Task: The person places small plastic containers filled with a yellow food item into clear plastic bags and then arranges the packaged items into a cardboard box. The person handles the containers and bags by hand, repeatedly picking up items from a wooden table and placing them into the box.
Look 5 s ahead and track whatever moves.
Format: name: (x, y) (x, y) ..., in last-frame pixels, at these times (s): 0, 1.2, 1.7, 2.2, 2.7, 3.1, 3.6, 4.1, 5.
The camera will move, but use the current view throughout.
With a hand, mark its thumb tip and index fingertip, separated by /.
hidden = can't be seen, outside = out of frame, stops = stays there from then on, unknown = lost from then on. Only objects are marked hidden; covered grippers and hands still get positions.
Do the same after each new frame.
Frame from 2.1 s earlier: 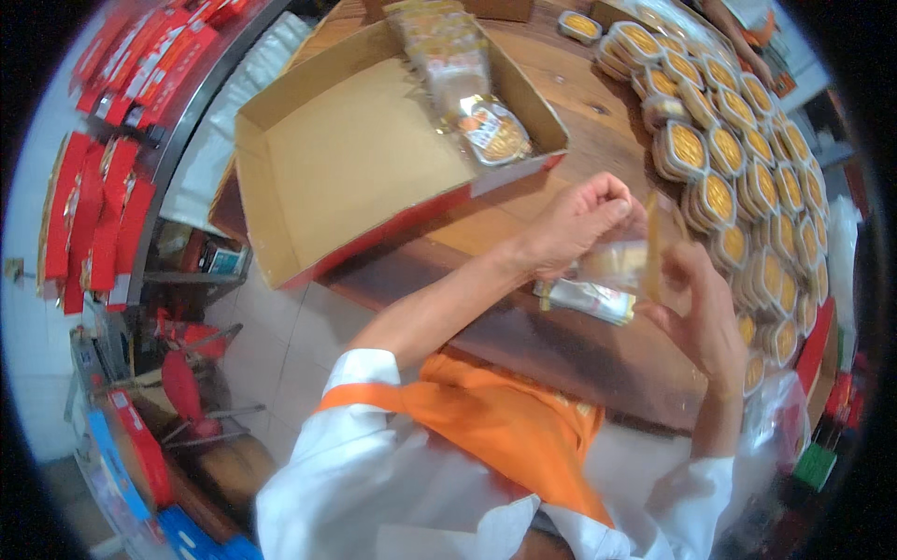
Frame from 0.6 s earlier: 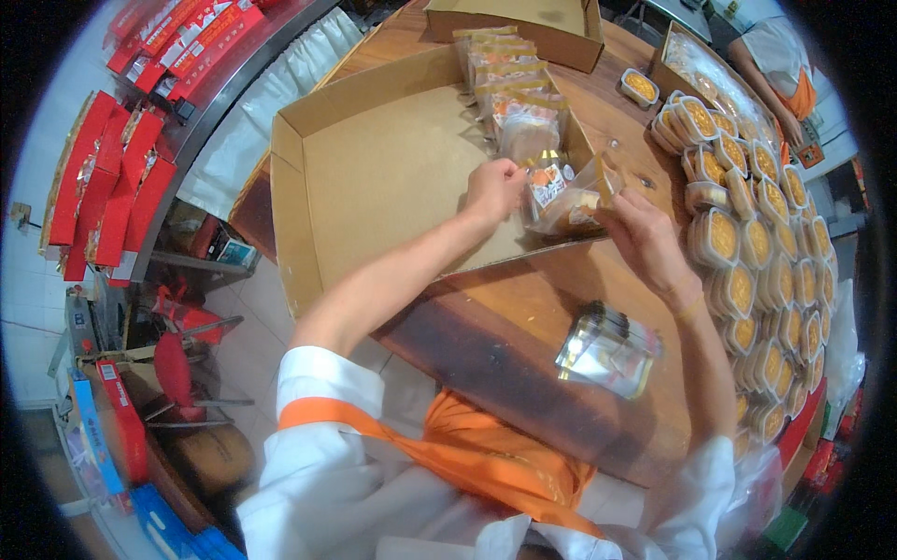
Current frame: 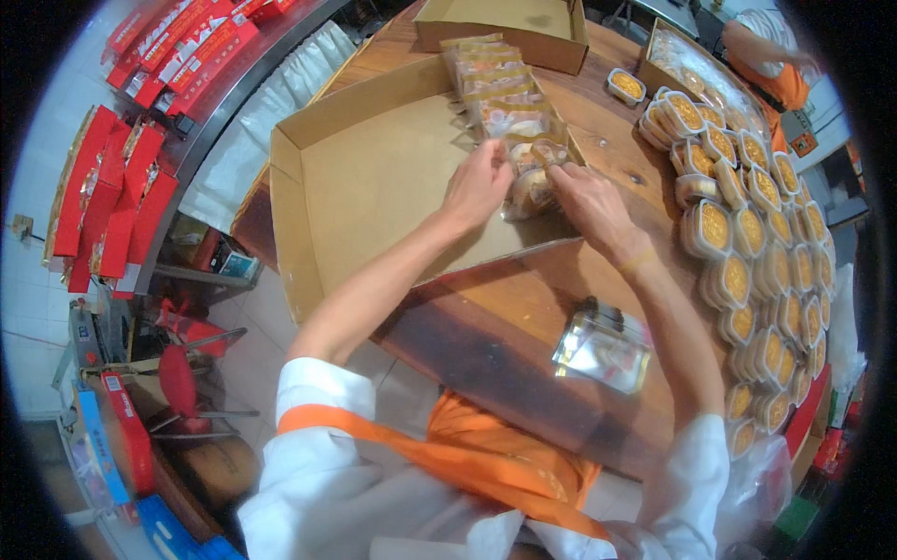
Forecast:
mooncake in clear printed bag: (531, 190) (560, 179) stops
plastic container with yellow mooncake: hidden hidden (824, 264) (835, 300) (692, 366) (649, 364) (675, 378) (679, 372) (570, 199)
clear plastic bag with gold trim: hidden (635, 353) (635, 353) (626, 348) (630, 343) (628, 344) (677, 383) (687, 363) (565, 190)
left hand: (509, 167)/(500, 148) (482, 202)/(461, 155) (619, 352)/(631, 338) (610, 345)/(616, 338) (614, 344)/(620, 337) (620, 349)/(626, 345) (666, 347)/(667, 348) (655, 382)/(660, 319) (560, 220)/(562, 195)
right hand: (563, 192)/(560, 183) (820, 282)/(818, 277) (825, 277)/(828, 274) (836, 337)/(834, 322) (706, 388)/(701, 377) (670, 372)/(662, 371) (676, 413)/(689, 391) (699, 388)/(708, 373) (804, 288)/(809, 286)

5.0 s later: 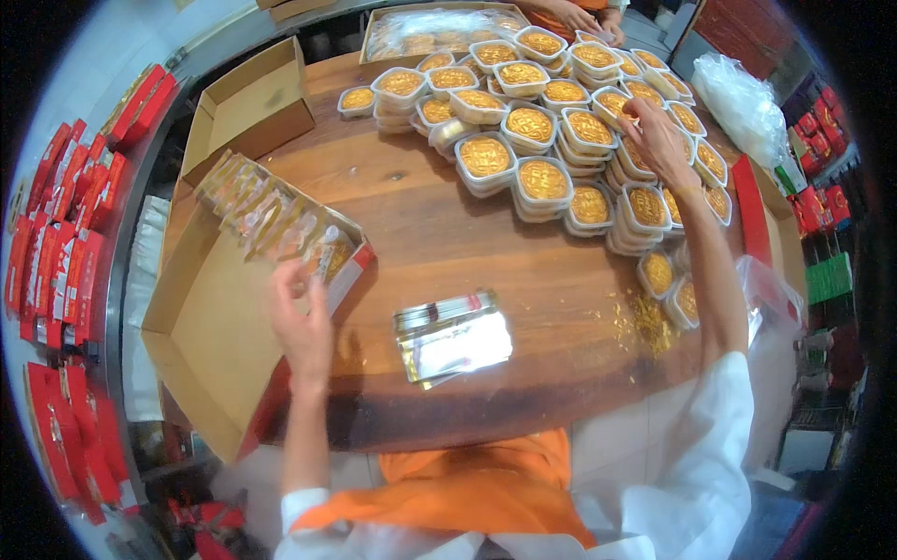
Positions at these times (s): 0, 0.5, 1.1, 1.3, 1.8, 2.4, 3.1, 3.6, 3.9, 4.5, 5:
plastic container with yellow mooncake: (614, 106) (636, 130) (585, 277) (561, 284) (499, 313) (501, 342) (419, 284) (335, 247) (331, 250) (334, 256) (331, 258)
clear plastic bag with gold trim: (454, 339) (454, 339) (451, 330) (448, 330) (452, 330) (480, 378) (410, 288) (330, 243) (326, 247) (327, 253) (325, 254)
left hand: (315, 282)/(300, 263) (469, 345)/(467, 327) (459, 320)/(458, 315) (460, 327)/(457, 316) (464, 325)/(463, 324) (445, 327)/(450, 322) (423, 311)/(396, 270) (333, 273)/(319, 271) (337, 270)/(318, 280) (310, 279)/(303, 239) (318, 281)/(310, 251)
right hand: (626, 118)/(632, 112) (670, 134)/(660, 131) (617, 284)/(606, 286) (596, 290)/(583, 290) (534, 306)/(523, 310) (543, 347)/(526, 337) (526, 320)/(515, 322) (557, 313)/(556, 304) (522, 306)/(521, 296) (354, 260)/(336, 220) (359, 253)/(349, 242)

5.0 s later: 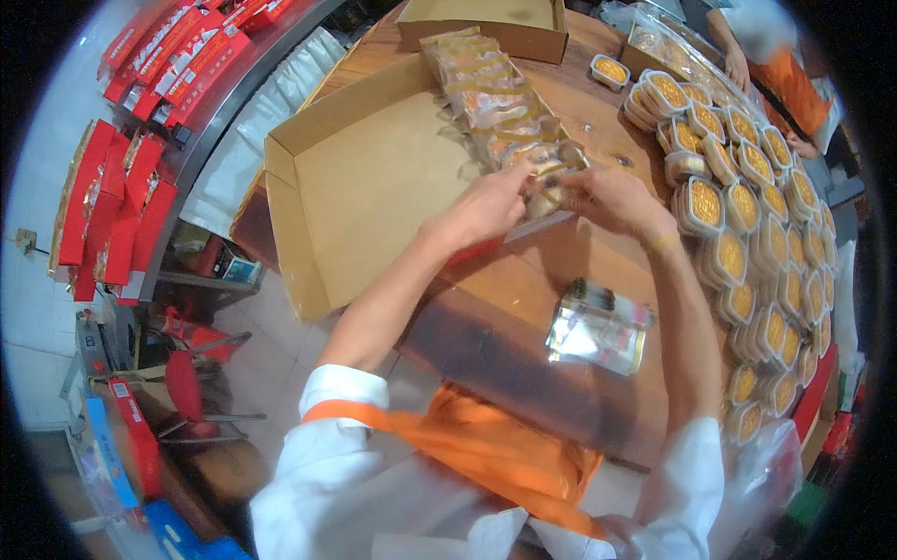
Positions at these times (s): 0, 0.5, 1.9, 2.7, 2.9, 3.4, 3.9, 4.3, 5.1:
plastic container with yellow mooncake: (551, 192) (551, 182) (553, 219) (572, 223) stops
clear plastic bag with gold trim: (549, 185) (549, 176) (552, 211) (569, 217) stops
plastic container with yellow mooncake: hidden hidden hidden (817, 287) (816, 283) (765, 337) (676, 338) (641, 339) (669, 386)
clear plastic bag with gold trim: (598, 330) (598, 330) (598, 330) (598, 330) (598, 330) (597, 322) (599, 319) (611, 327) (672, 375)
left hand: (522, 202)/(534, 171) (529, 204)/(520, 174) (468, 97)/(490, 92) (572, 320)/(584, 297) (604, 355)/(618, 338) (606, 329)/(610, 324) (611, 321)/(611, 318) (628, 334)/(632, 328) (652, 351)/(647, 313)
right hand: (576, 205)/(568, 188) (558, 196)/(585, 149) (554, 231)/(588, 186) (810, 311)/(814, 302) (813, 301)/(819, 290) (778, 367)/(775, 355) (697, 364)/(692, 353) (667, 355)/(657, 354) (703, 381)/(708, 367)

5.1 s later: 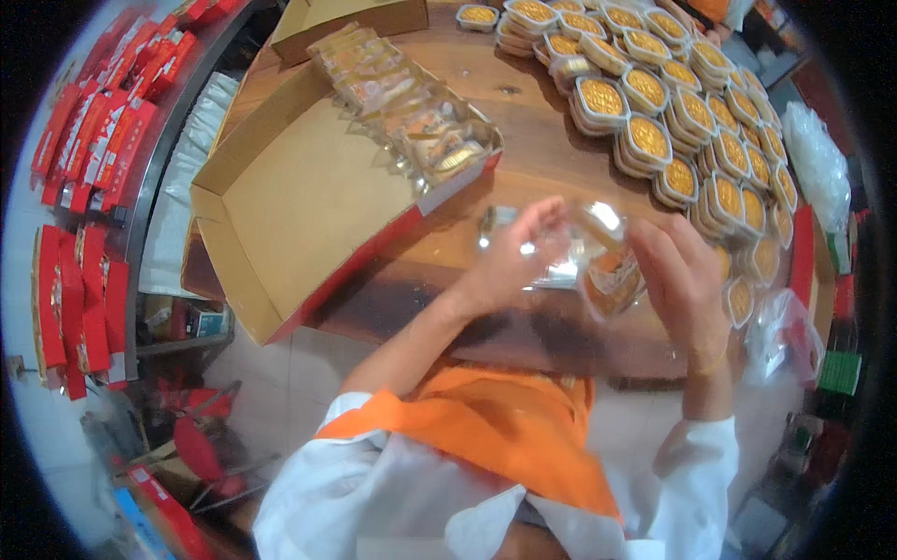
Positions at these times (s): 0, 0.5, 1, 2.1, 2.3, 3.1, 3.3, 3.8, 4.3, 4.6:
plastic container with yellow mooncake: (612, 274) (298, 69) (310, 96) (305, 89) (305, 89) (305, 89) (305, 89) (305, 89) (305, 89) hidden
clear plastic bag with gold trim: (608, 260) (282, 63) (306, 86) (302, 84) (302, 84) (302, 84) (302, 84) (302, 84) (302, 84) hidden
plastic container with yellow mooncake: hidden hidden hidden (659, 181) (659, 232) (589, 238) (584, 241) (593, 259) (375, 90) (299, 106)
clear plastic bag with gold trim: hidden (530, 249) (530, 249) (535, 244) (534, 243) (531, 238) (557, 240) (596, 248) (366, 87) (296, 98)
left hand: (575, 243)/(564, 211) (313, 81)/(290, 67) (312, 111)/(284, 104) (546, 250)/(548, 234) (540, 242)/(543, 235) (543, 239)/(545, 232) (556, 236)/(556, 230) (567, 214)/(571, 201) (407, 127)/(378, 103) (301, 119)/(284, 102)
right hand: (646, 255)/(640, 235) (676, 195)/(679, 166) (633, 198)/(632, 175) (690, 201)/(680, 199) (685, 252)/(678, 251) (616, 251)/(608, 257) (603, 261)/(599, 253) (644, 263)/(642, 239) (659, 217)/(668, 197) (628, 206)/(631, 181)

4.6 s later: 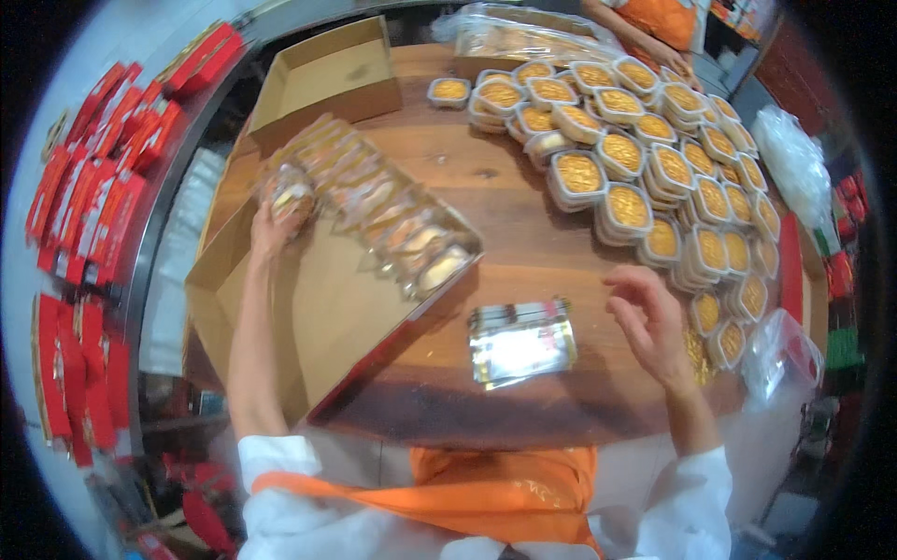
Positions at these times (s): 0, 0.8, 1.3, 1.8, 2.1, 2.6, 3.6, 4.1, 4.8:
plastic container with yellow mooncake: (290, 200) (303, 188) (306, 188) (302, 196) (302, 196) (302, 196) (302, 196) (302, 196) hidden
plastic container with yellow mooncake: hidden (652, 79) (668, 205) (668, 276) (637, 316) (618, 321) (574, 339) (572, 369) (299, 200)
clear plastic bag with gold trim: (521, 344) (521, 344) (521, 344) (521, 344) (524, 335) (523, 332) (524, 335) (563, 373) (288, 192)
left hand: (293, 215)/(276, 195) (300, 204)/(296, 207) (290, 197)/(286, 197) (373, 240)/(369, 222) (542, 338)/(543, 327) (529, 333)/(531, 330) (537, 344)/(539, 336) (550, 352)/(554, 348) (317, 222)/(287, 203)
right hand: (615, 304)/(617, 279) (649, 110)/(646, 102) (693, 220)/(684, 209) (699, 294)/(691, 285) (669, 329)/(662, 322) (650, 334)/(643, 327) (606, 339)/(597, 341) (619, 389)/(615, 371) (676, 320)/(682, 296)

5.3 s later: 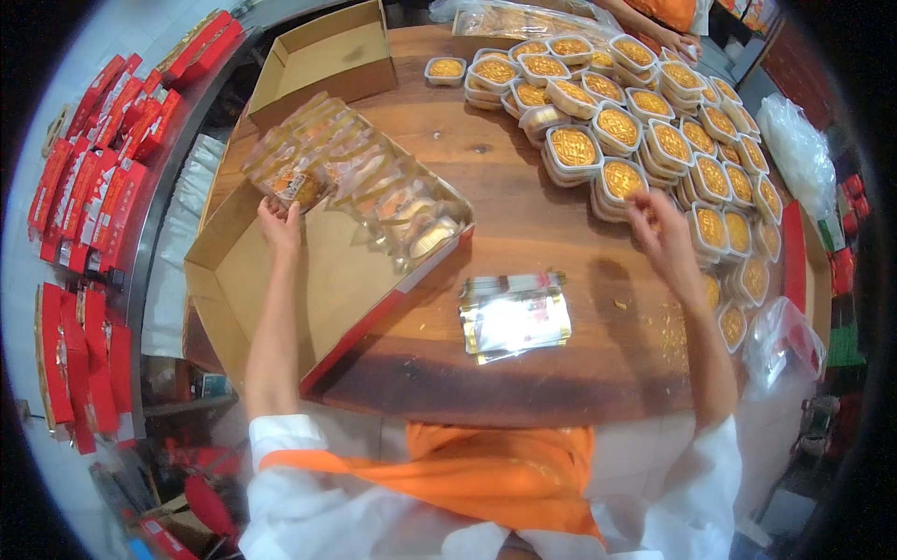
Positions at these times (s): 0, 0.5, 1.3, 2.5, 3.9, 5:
plastic container with yellow mooncake: (572, 97) (582, 89) (610, 287) (573, 328) (534, 376) (299, 187)
clear plastic bag with gold trim: (516, 316) (516, 316) (508, 300) (543, 319) (542, 345) (294, 175)
left hand: (293, 203)/(265, 196) (431, 293)/(433, 268) (522, 299)/(520, 292) (529, 325)/(531, 315) (526, 307)/(531, 302) (314, 200)/(274, 187)
right hand: (632, 213)/(633, 198) (595, 84)/(594, 79) (637, 288)/(629, 285) (613, 297)/(605, 302) (590, 372)/(590, 361) (682, 268)/(681, 259)

